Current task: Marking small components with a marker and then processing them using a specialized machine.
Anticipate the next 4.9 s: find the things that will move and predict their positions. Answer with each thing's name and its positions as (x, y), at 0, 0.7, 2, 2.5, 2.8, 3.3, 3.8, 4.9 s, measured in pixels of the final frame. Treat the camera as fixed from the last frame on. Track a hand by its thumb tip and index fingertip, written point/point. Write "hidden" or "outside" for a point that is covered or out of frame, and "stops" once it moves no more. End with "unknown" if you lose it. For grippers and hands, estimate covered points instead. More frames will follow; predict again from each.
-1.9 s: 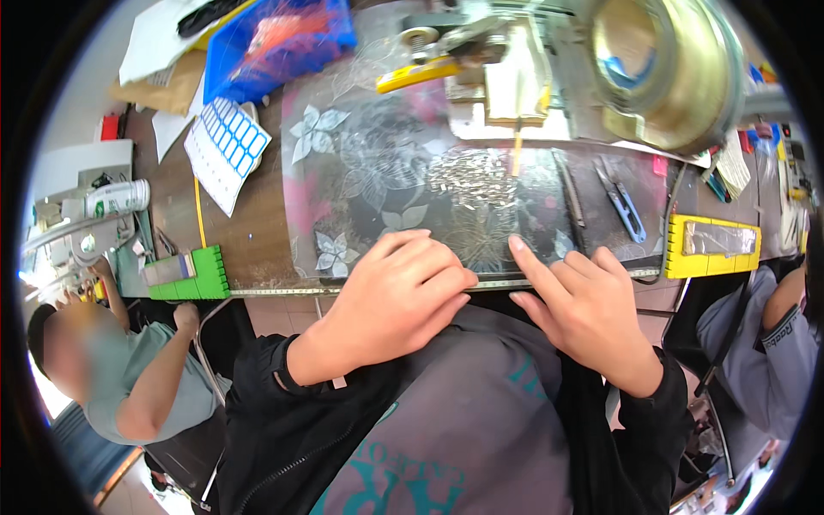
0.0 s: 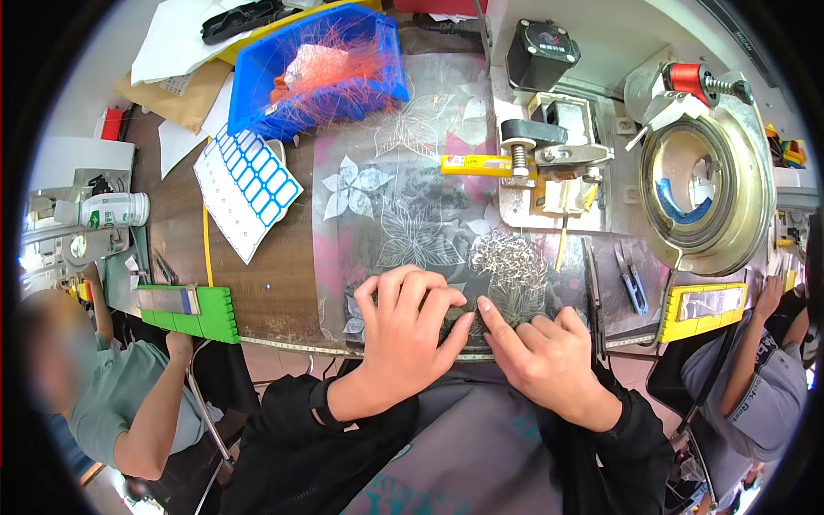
thin clear line with small metal hook: hidden (508, 346) (572, 257) (576, 293) (583, 236) (550, 138) (555, 134) (570, 142)
left hand: (460, 318)/(455, 302) (485, 342)/(491, 334) (579, 151)/(585, 151) (573, 219)/(577, 224) (538, 246)/(536, 245) (457, 106)/(481, 125) (445, 90)/(478, 106) (497, 192)/(517, 142)
right hand: (499, 337)/(485, 301) (503, 351)/(517, 344) (534, 339)/(547, 342) (562, 326)/(563, 333) (599, 232)/(587, 254) (602, 163)/(595, 186) (603, 160)/(597, 179) (615, 154)/(613, 182)

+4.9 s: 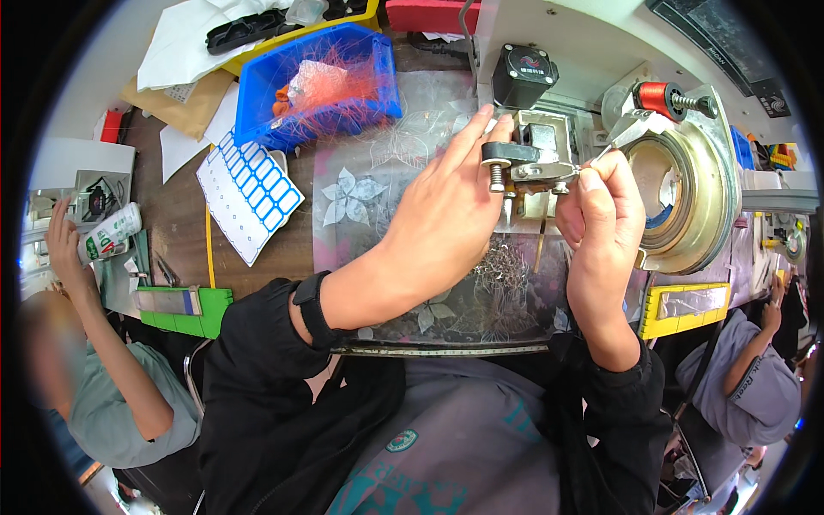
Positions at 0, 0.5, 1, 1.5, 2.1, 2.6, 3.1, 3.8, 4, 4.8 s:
thin clear line with small metal hook: (547, 157) (547, 158) (551, 151) (537, 166) (533, 239) (784, 200) (795, 193) (552, 360) (509, 355) (528, 255)
left hand: (482, 201)/(500, 156) (483, 194)/(496, 157) (480, 145)/(521, 125) (479, 104)/(501, 119) (473, 109)/(489, 109) (434, 161)/(448, 128) (437, 166)/(443, 128) (579, 464)/(591, 438) (456, 345)/(463, 361) (334, 223)/(337, 238)
right hand: (585, 168)/(584, 193) (583, 165)/(583, 190) (578, 166)/(577, 189) (544, 181)/(541, 196) (594, 319)/(596, 308) unknown

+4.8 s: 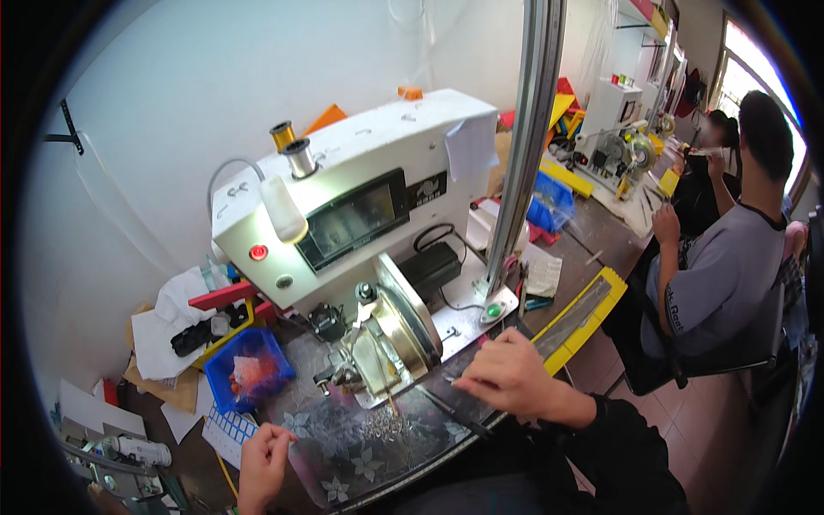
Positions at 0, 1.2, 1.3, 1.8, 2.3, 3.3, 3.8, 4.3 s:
thin clear line with small metal hook: (373, 409) (400, 416) (415, 407) (382, 336) (372, 347) (355, 366) (378, 352) (379, 361)
left hand: (285, 438)/(292, 445) (381, 424)/(389, 418) (375, 422)/(386, 418) (354, 370)/(357, 344) (375, 332)/(371, 316) (306, 389)/(308, 382) (318, 398)/(319, 392) (312, 401)/(314, 394)
right hand: (460, 385)/(476, 382) (414, 429)/(406, 401) (438, 392)/(439, 383) (430, 328)/(424, 323) (425, 335)/(417, 319) (470, 293)/(481, 298) (504, 273)/(519, 288) (526, 257)/(539, 272)

